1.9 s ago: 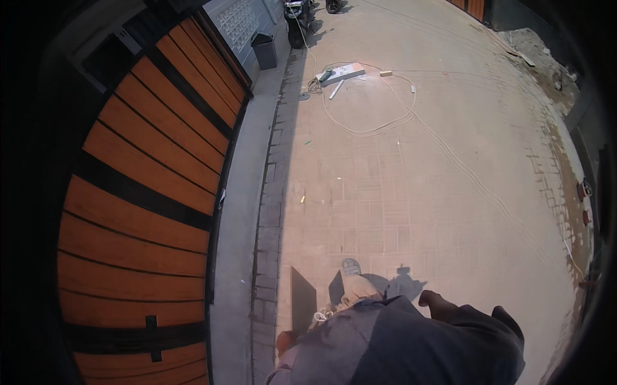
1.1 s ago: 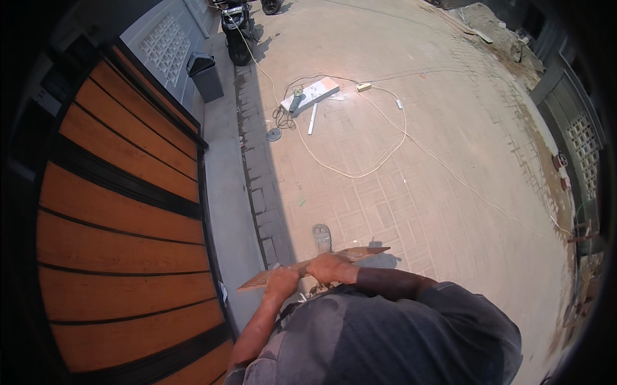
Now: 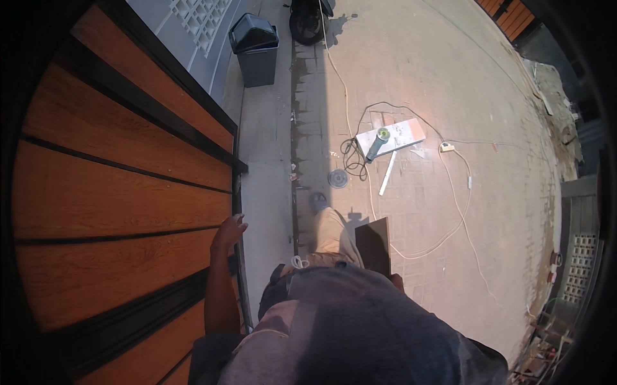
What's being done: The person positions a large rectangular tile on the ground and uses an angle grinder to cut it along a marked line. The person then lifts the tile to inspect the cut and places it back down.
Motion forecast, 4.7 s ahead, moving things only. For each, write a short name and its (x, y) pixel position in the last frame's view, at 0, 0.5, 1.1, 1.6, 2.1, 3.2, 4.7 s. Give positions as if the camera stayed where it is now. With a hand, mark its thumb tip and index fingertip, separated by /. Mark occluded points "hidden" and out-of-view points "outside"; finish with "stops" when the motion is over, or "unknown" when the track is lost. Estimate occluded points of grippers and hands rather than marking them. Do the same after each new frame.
large gray tile: (374, 248) (339, 165) (334, 125) (321, 158) (308, 173) (291, 184) (287, 188)
left hand: (246, 224)/(241, 215) (242, 147)/(241, 145) (265, 44)/(267, 44) (255, 51)/(254, 53) (282, 57)/(280, 57) (262, 65)/(272, 64) (387, 159)/(382, 146)
right hand: (383, 282)/(387, 282) (343, 198)/(345, 200) (318, 145)/(318, 147) (303, 161)/(301, 163) (295, 168)/(290, 171) (282, 183)/(277, 188) (278, 191)/(275, 201)

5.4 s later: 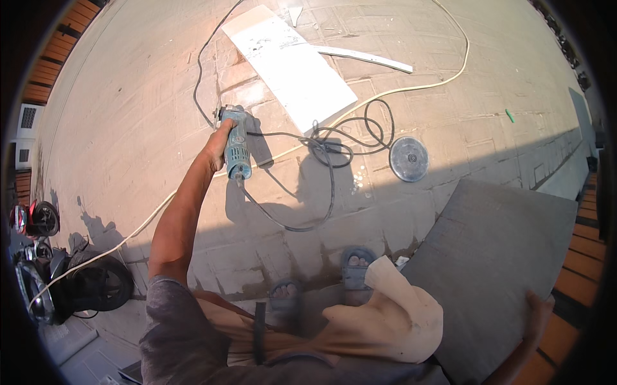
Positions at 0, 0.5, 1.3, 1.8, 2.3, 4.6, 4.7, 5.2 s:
large gray tile: (494, 269) (498, 248) (498, 272) (493, 270) (488, 272) (491, 260) (486, 267) (488, 267)
teal angle grinder: (235, 142) (162, 215) (174, 214) (167, 210) stops
white rectangular block: (291, 69) (291, 69) (291, 69) (291, 69) (291, 69) (278, 78) (269, 85) (273, 85)
black power cord: (342, 142) (342, 142) (342, 142) (342, 142) (308, 167) (260, 210) stops
cream extension cable: (313, 138) (313, 138) (313, 138) (313, 138) (295, 170) (294, 156) stops
left hand: (236, 120)/(244, 130) (171, 207)/(159, 214) (179, 207)/(172, 216) (298, 174)/(284, 137) (272, 180)/(271, 178) (280, 52)/(243, 52) (253, 53)/(237, 71) (256, 64)/(240, 78)
right hand: (532, 294)/(535, 287) (538, 285)/(541, 280) (538, 295)/(542, 287) (536, 291)/(541, 280) (535, 296)/(538, 289) (535, 299)/(544, 292) stops

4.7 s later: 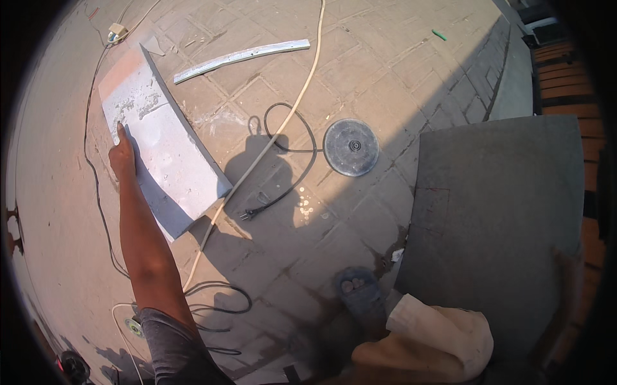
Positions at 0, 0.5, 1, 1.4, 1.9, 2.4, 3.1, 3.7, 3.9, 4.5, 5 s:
large gray tile: (492, 226) (492, 226) (496, 234) (500, 241) (504, 222) (499, 214) outside (223, 157) (214, 169) (193, 157) (186, 150)
white rectangular block: (162, 142) (165, 141) (170, 134) (112, 80) stops
left hand: (125, 124)/(124, 149) (132, 134)/(128, 156) (170, 106)/(133, 105) (157, 128)/(135, 127) (315, 243)/(302, 224) (296, 220)/(278, 212) (250, 168)/(301, 172) (132, 236)/(146, 226) (133, 232)/(143, 232) (122, 201)/(129, 209) (130, 226)/(137, 231)

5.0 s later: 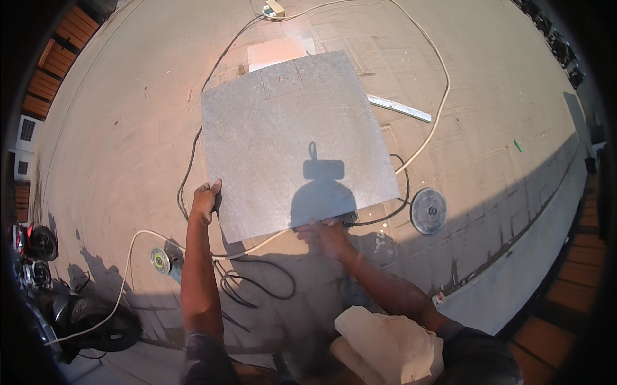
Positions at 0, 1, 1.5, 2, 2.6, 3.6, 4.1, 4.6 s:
large gray tile: (294, 146) (293, 141) (290, 136) (293, 131) stops
teal angle grinder: (170, 265) (170, 265) (170, 265) (170, 265) (181, 267) (150, 201) (186, 111) (271, 61)
left hand: (222, 177)/(221, 184) (212, 200)/(217, 206) (212, 192)/(210, 198) (183, 219)/(175, 223) (190, 266)/(187, 271) (156, 199)/(182, 162) (196, 118)/(195, 125) (267, 176)/(235, 118)
right hand: (312, 217)/(305, 224) (378, 156)/(381, 154) (374, 154)/(377, 154) (385, 137)/(393, 128) (286, 254)/(280, 240) (192, 243)/(176, 197) (200, 191)/(213, 124) (247, 114)/(259, 85)

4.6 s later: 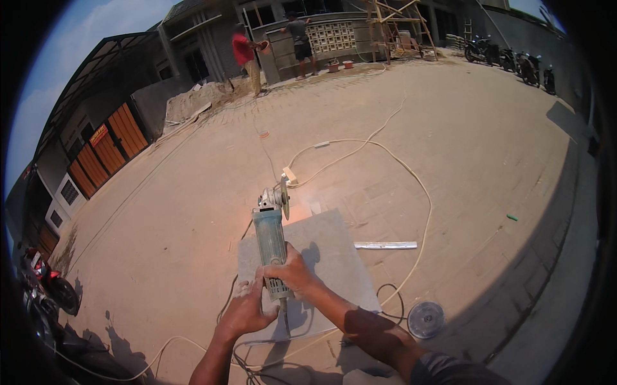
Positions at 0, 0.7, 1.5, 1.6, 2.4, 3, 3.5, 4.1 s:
teal angle grinder: (272, 241) (284, 247) (268, 261) (268, 262) (265, 244) stops
left hand: (277, 304)/(258, 270) (298, 299)/(276, 273) (280, 300)/(262, 278) (280, 300)/(262, 278) (265, 240)/(274, 245) (271, 238)/(277, 245) stops
right hand: (262, 268)/(270, 251) (277, 265)/(283, 255) (263, 274)/(269, 273) (263, 274)/(269, 273) (261, 252)/(266, 251) (267, 251)/(271, 249) stops

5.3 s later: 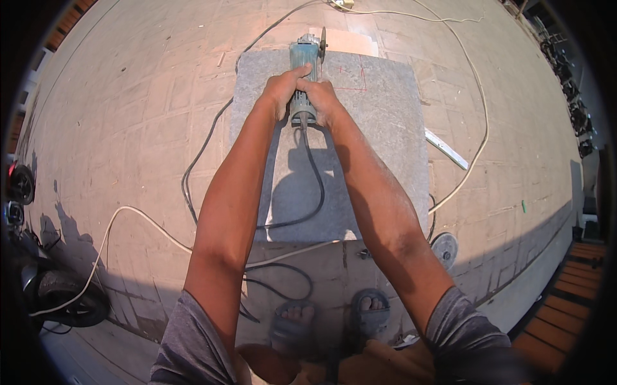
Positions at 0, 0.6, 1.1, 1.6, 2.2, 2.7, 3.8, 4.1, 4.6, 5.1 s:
teal angle grinder: (305, 77) (305, 83) (304, 72) (304, 80) (304, 86) (303, 92) (303, 98) (302, 98) (304, 99) (301, 94)
left hand: (310, 68)/(308, 83) (310, 73)/(309, 89) (308, 58)/(309, 73) (310, 70)/(309, 86) (310, 75)/(310, 92) (309, 80)/(308, 97) (309, 86)/(308, 101) (307, 88)/(307, 102) (310, 88)/(309, 103) (305, 83)/(305, 99)
right hand: (294, 81)/(292, 85) (295, 88)/(293, 91) (293, 73)/(293, 80) (294, 87)/(293, 90) (294, 93)/(293, 95) (293, 98)/(292, 101) stops

